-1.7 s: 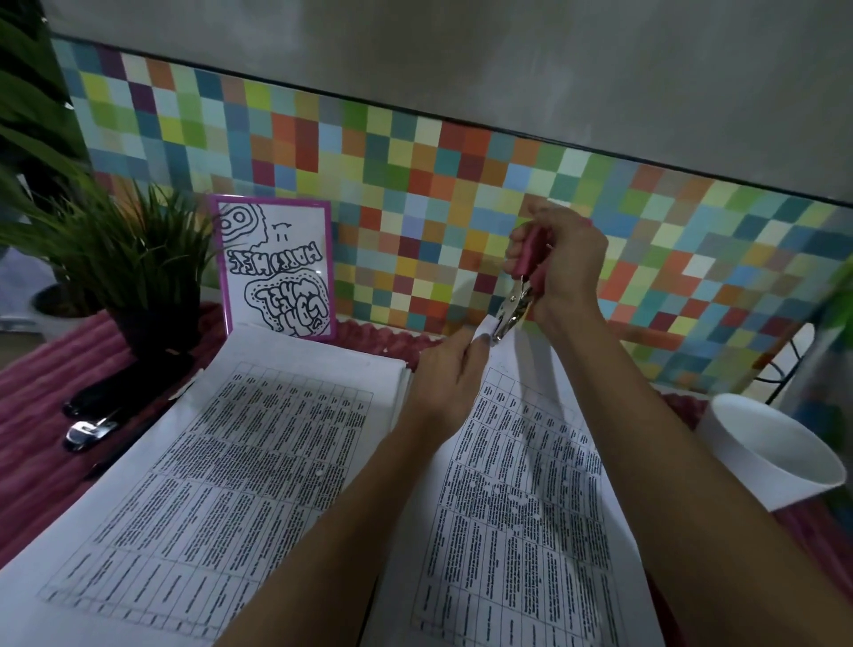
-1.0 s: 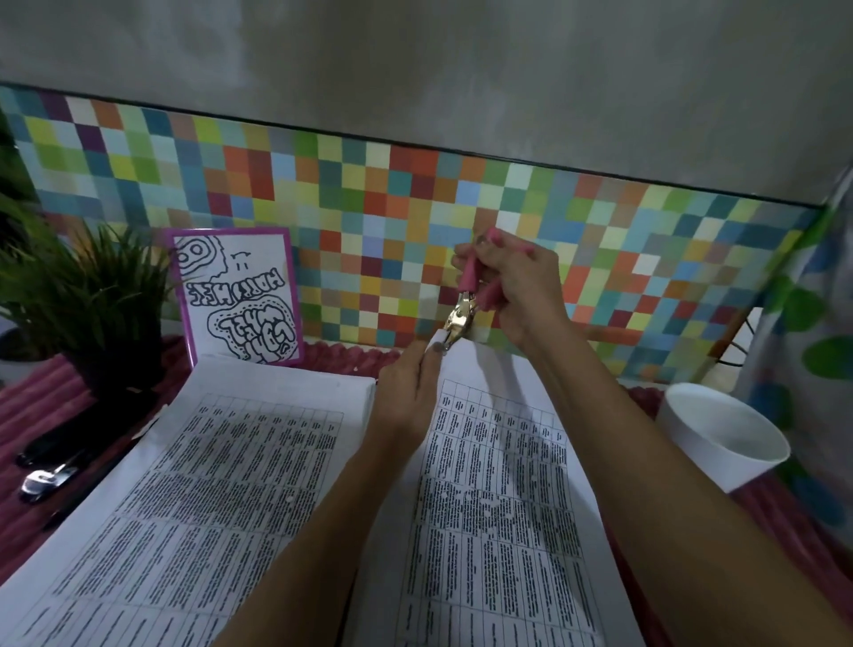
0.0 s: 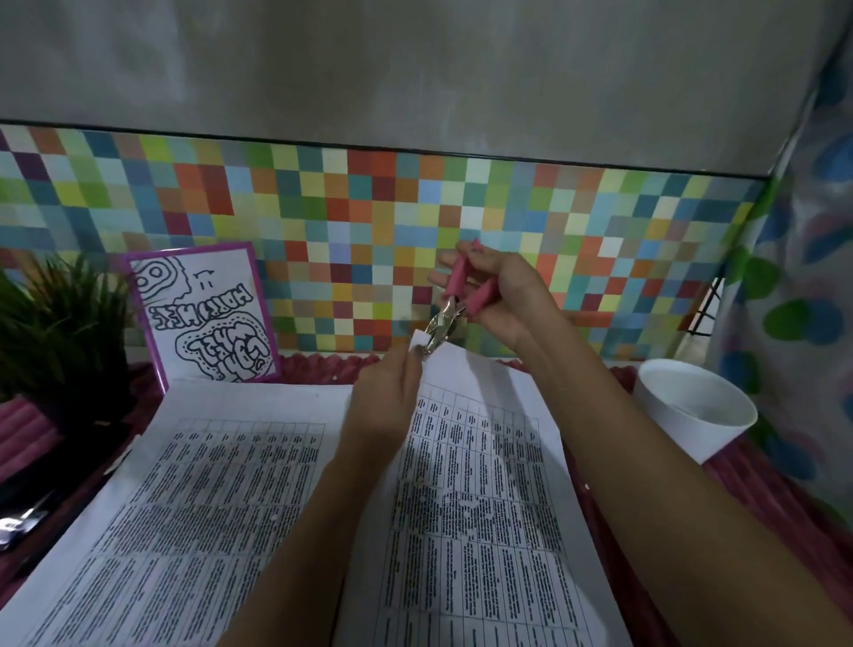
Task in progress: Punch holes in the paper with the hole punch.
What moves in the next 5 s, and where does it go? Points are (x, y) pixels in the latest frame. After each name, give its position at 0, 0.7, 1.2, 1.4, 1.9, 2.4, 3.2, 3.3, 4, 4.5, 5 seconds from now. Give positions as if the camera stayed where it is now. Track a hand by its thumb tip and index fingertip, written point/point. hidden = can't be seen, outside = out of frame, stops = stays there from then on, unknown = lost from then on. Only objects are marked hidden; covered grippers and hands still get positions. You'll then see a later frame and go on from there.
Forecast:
pink-handled hole punch: (453, 304) (450, 308) (507, 310) (510, 308) (507, 312) (494, 322) (476, 332) (472, 329) (468, 325) (465, 329) (487, 341)
printed paper sheet: (473, 510) (473, 512) (475, 508) (475, 511) (474, 511) (473, 515) (474, 522) (471, 523) (473, 519) (473, 526) (472, 532)
left hand: (418, 350)/(426, 377) (418, 352)/(421, 380) (402, 346)/(410, 378) (401, 346)/(409, 374) (400, 347)/(407, 379) (429, 348)/(420, 310) (450, 369)/(453, 372) (447, 368)/(452, 373) (440, 361)/(443, 365) (446, 366)/(446, 368) (456, 372)/(453, 380)
right hand: (466, 258)/(453, 253) (446, 270)/(445, 254) (509, 256)/(503, 260) (517, 253)/(507, 258) (509, 258)/(501, 264) (506, 259)/(490, 268) (462, 268)/(469, 278) (463, 263)/(472, 272) (458, 269)/(456, 275) (449, 271)/(454, 266) (484, 287)/(478, 295)

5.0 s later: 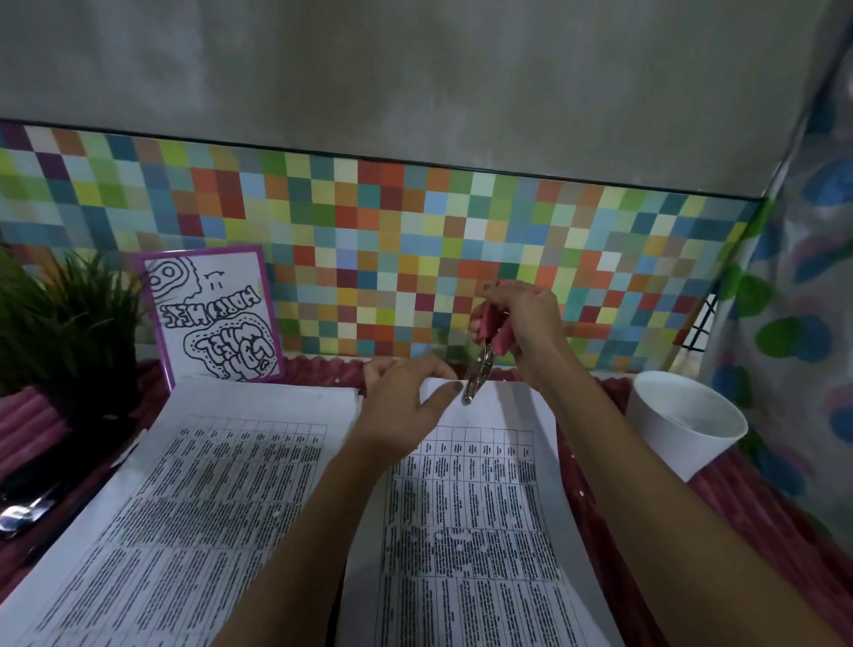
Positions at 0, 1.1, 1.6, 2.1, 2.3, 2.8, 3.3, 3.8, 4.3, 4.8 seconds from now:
pink-handled hole punch: (488, 348) (532, 336) (529, 334) (530, 337) (529, 342) (517, 344) (510, 339) (512, 344) (642, 464) (654, 373)
printed paper sheet: (469, 534) (464, 530) (462, 530) (464, 531) (475, 538) (474, 542) (476, 541) (490, 539) (515, 508) (529, 337)
left hand: (458, 377)/(454, 385) (439, 374)/(438, 382) (436, 374)/(435, 381) (466, 366)/(466, 346) (493, 381)/(495, 382) (497, 383)/(498, 388) (482, 379)/(485, 385) (481, 375)/(481, 378) (487, 349)/(486, 352) (432, 340)/(416, 338)
right hand: (486, 296)/(480, 304) (537, 261)/(525, 278) (530, 252)/(516, 277) (554, 256)/(530, 281) (551, 259)/(526, 287) (523, 260)/(504, 293) (506, 280)/(501, 276) (518, 278)/(506, 272) (532, 423)/(518, 399) (610, 295)/(617, 304)

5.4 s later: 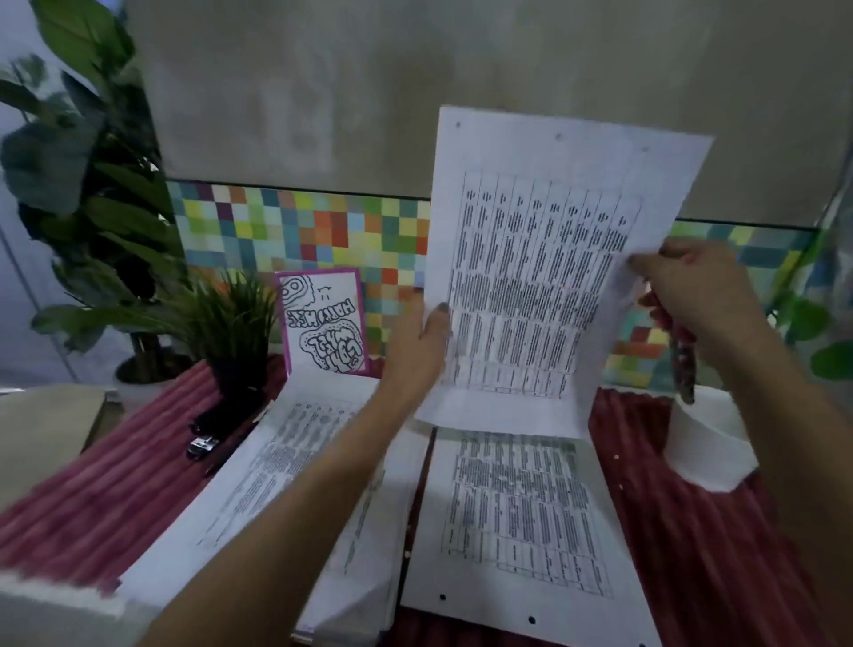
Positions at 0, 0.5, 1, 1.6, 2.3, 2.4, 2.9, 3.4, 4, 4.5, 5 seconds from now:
pink-handled hole punch: (682, 354) (447, 435) hidden hidden (519, 381) (523, 378) (516, 375) (509, 377) (531, 401) (536, 379) (490, 310)
printed paper sheet: (536, 287) (309, 464) (331, 472) (315, 468) stops
printed paper sheet: (522, 507) (522, 507) (522, 507) (522, 507) (508, 431) (504, 431) (512, 437) (515, 443) (518, 433) (506, 427) (457, 401)
left hand: (444, 304)/(444, 306) (222, 463)/(237, 448) (237, 461)/(239, 473) (485, 409)/(455, 407) (470, 406)/(456, 393) (459, 393)/(457, 400) (452, 392)/(454, 402) (461, 397)/(465, 404) (460, 378)/(458, 397) (458, 372)/(463, 389) (455, 360)/(466, 373)
right hand: (633, 258)/(633, 279) (404, 419)/(410, 415) (402, 426)/(422, 402) (513, 396)/(521, 398) (510, 398)/(509, 398) (512, 399)/(517, 398) (494, 386)/(487, 384) (485, 392)/(490, 399) (487, 378)/(482, 375) (508, 330)/(523, 317) (499, 261)/(495, 263)

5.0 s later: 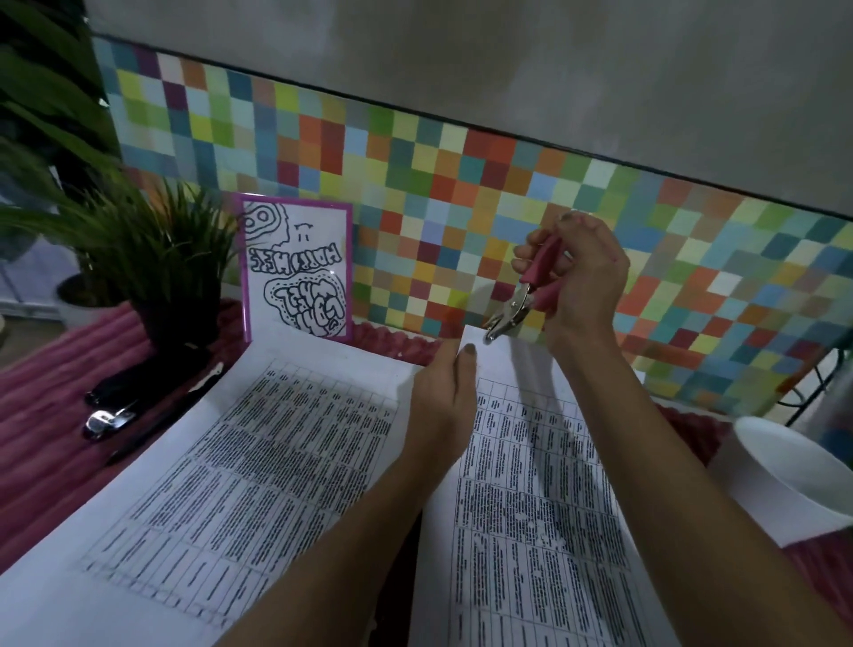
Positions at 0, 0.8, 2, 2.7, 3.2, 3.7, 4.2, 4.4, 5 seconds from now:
pink-handled hole punch: (528, 289) (519, 294) (534, 313) (599, 326) (582, 336) (560, 341) (560, 337) (554, 334) (617, 340)
printed paper sheet: (530, 507) (525, 516) (530, 521) (540, 525) (536, 533) (532, 540) (536, 538) (546, 539) (542, 541)
left hand: (468, 349)/(481, 369) (470, 348)/(480, 369) (479, 352)/(479, 370) (470, 345)/(475, 378) (502, 363)/(493, 327) (522, 380)/(521, 384) (517, 381)/(514, 381) stops
right hand: (553, 223)/(548, 224) (550, 214)/(532, 238) (546, 253)/(542, 233) (626, 262)/(615, 261) (607, 263)/(595, 283) (568, 274)/(560, 268) (567, 275)/(563, 254) (564, 277)/(557, 245) (633, 271)/(617, 253)

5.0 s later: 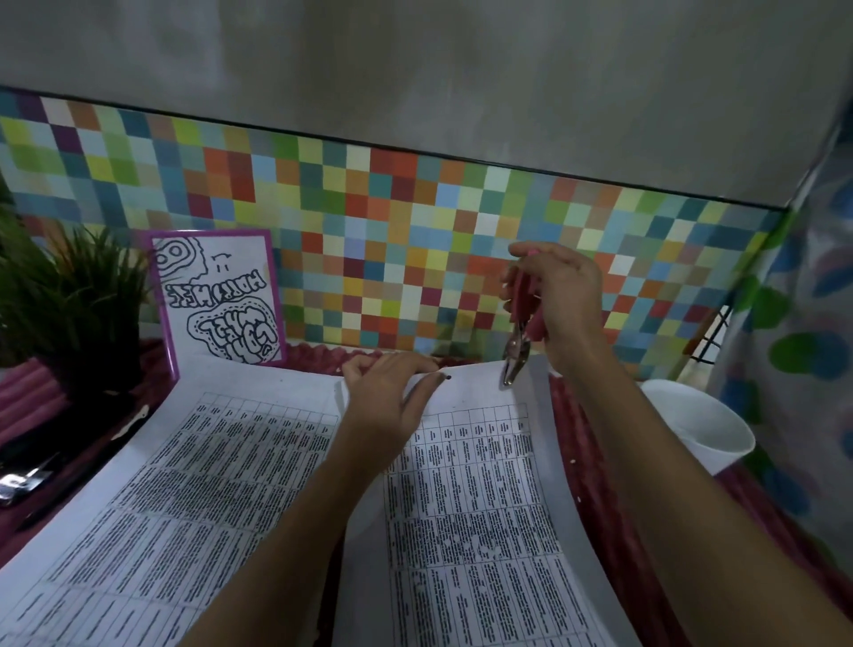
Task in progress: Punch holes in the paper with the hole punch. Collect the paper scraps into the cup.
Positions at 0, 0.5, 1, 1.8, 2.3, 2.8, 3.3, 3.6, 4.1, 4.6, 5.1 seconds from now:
pink-handled hole punch: (521, 328) (534, 323) (543, 312) (580, 315) (578, 322) (562, 320) (641, 440) (646, 416) (662, 428) (685, 407) (708, 502)
printed paper sheet: (467, 523) (468, 528) (463, 518) (465, 520) (467, 518) (462, 518) (484, 461) (489, 374) (511, 318) (394, 279) (212, 502)
left hand: (437, 374)/(440, 378) (439, 373)/(442, 379) (508, 346)/(505, 344) (541, 354)/(546, 356) (536, 355)/(541, 365) (534, 357)/(533, 358) (522, 284)/(527, 287) (450, 279)/(312, 219) (409, 345)/(407, 316) (286, 285)/(298, 291) (103, 495)/(84, 496)
right hand: (525, 265)/(509, 251) (547, 251)/(527, 260) (563, 248)/(545, 251) (595, 249)/(580, 252) (603, 252)/(583, 270) (571, 293)/(559, 257) (546, 387)/(535, 372) (585, 332)/(585, 331) (613, 324)/(622, 342) (646, 296)/(632, 296) (590, 498)/(551, 416)

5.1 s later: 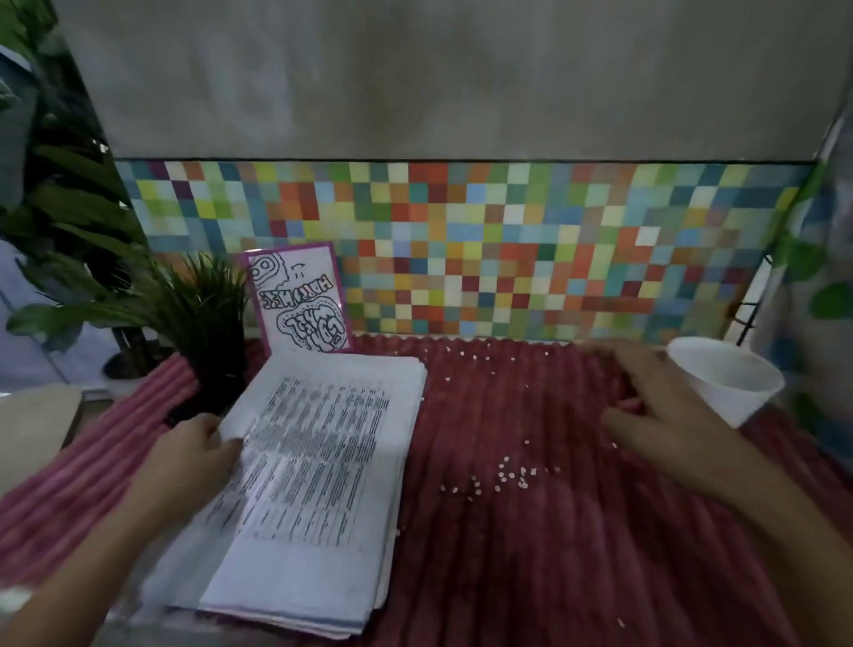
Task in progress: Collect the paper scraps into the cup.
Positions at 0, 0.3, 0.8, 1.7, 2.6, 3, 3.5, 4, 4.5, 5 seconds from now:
pink-handled hole punch: (709, 424) (726, 470) (752, 541) stops
left hand: (237, 443)/(224, 445) (340, 470)/(339, 446) (555, 615)/(555, 595) (457, 481)/(455, 481) (436, 476)/(428, 481) (467, 490)/(463, 494) (557, 377)/(550, 398) (699, 345)/(701, 357) (659, 334)/(663, 333) (421, 528)/(423, 518)
right hand: (603, 418)/(569, 360) (660, 533)/(637, 450) (649, 630)/(632, 600) (567, 514)/(564, 516) (486, 459)/(483, 464) (477, 484)/(475, 487) (665, 360)/(661, 373) (734, 361)/(730, 360) (751, 346)/(715, 328) (466, 497)/(471, 482)

